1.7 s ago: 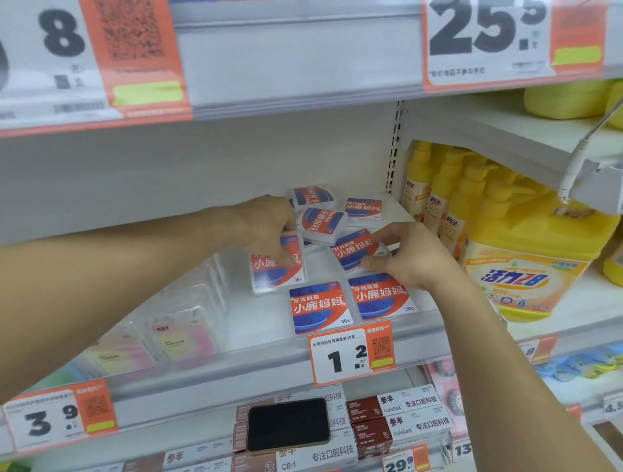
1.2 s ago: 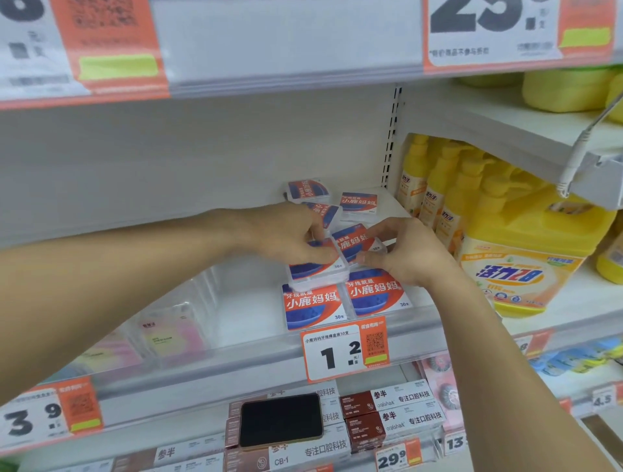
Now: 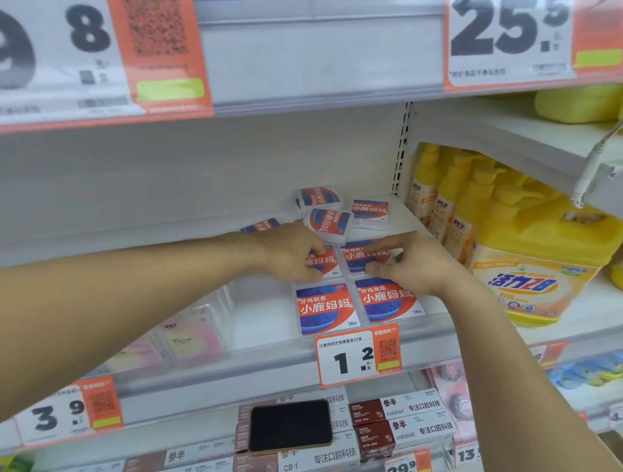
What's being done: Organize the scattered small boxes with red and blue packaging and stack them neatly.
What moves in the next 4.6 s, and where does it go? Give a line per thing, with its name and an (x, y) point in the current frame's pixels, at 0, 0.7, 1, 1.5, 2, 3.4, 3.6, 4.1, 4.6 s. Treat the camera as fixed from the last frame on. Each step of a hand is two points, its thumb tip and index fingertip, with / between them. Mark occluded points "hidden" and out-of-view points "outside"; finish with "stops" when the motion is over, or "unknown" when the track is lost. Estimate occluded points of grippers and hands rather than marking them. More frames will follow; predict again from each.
red and blue floss box: (329, 224) (321, 224) (370, 206) (376, 244) (394, 258) (388, 284) (386, 285) stops
red and blue floss box: hidden hidden (320, 228) (318, 221) (327, 283) (324, 297) stops
left hand: (330, 277)/(331, 256) (300, 249)/(308, 230) (327, 241)/(319, 224) (316, 215)/(319, 200) (343, 250)/(340, 260) (337, 321)/(325, 275) (337, 326)/(324, 278) (311, 256)/(318, 228) (278, 256)/(278, 209)
right hand: (367, 262)/(365, 244) (316, 239)/(320, 209) (354, 232)/(372, 187) (372, 248)/(384, 205) (400, 235)/(423, 218) (393, 288)/(388, 262) (391, 288)/(390, 265) (376, 230)/(386, 226) (293, 200)/(313, 190)

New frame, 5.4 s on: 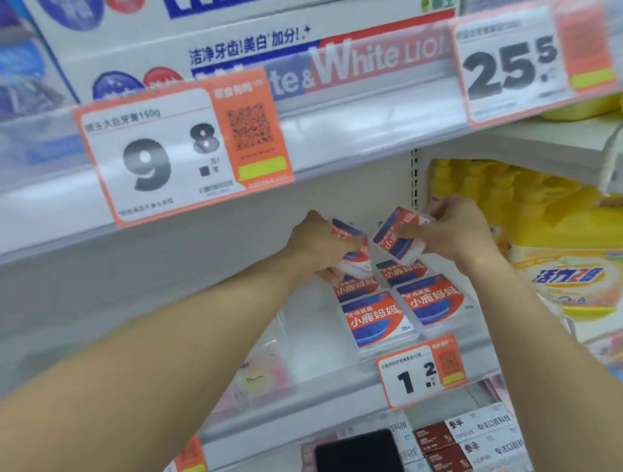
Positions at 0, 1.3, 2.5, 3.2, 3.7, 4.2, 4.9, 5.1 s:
red and blue floss box: (350, 248) (391, 329) stops
red and blue floss box: (402, 235) (447, 309) stops
red and blue floss box: hidden (345, 235) (350, 222) (374, 292) (369, 304) (373, 303) stops
red and blue floss box: hidden (395, 229) (433, 269) (441, 279) (440, 280) (432, 284) stops
left hand: (368, 239)/(339, 236) (346, 230)/(331, 234) (354, 235)/(342, 210) (368, 277)/(338, 274) (398, 338)/(364, 286) (387, 334)/(367, 281) (387, 333)/(366, 289) (387, 331)/(370, 289)
right hand: (393, 227)/(417, 218) (414, 221)/(421, 214) (436, 250)/(447, 251) (436, 277)/(449, 254) (447, 318)/(456, 250) (450, 330)/(434, 268) (454, 325)/(435, 271) (454, 325)/(436, 271)

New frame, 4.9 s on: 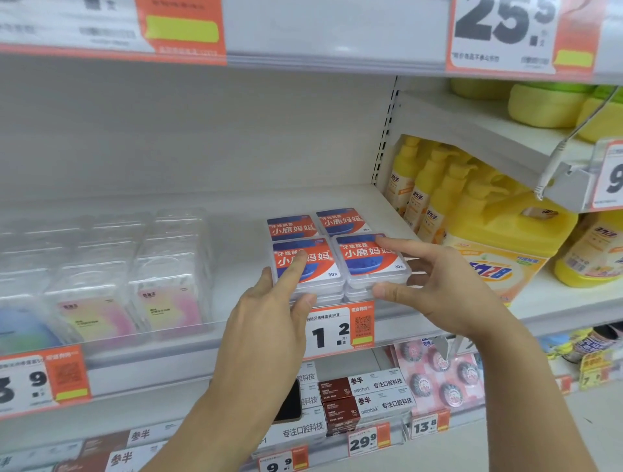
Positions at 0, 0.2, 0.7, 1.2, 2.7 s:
left hand: (312, 289)/(303, 243) (312, 288)/(306, 244) (309, 201)/(298, 186) (345, 220)/(333, 222) (324, 226)/(317, 224)
right hand: (376, 293)/(374, 241) (376, 293)/(374, 242) (398, 174)/(377, 188) (411, 176)/(363, 229) (404, 182)/(356, 220)

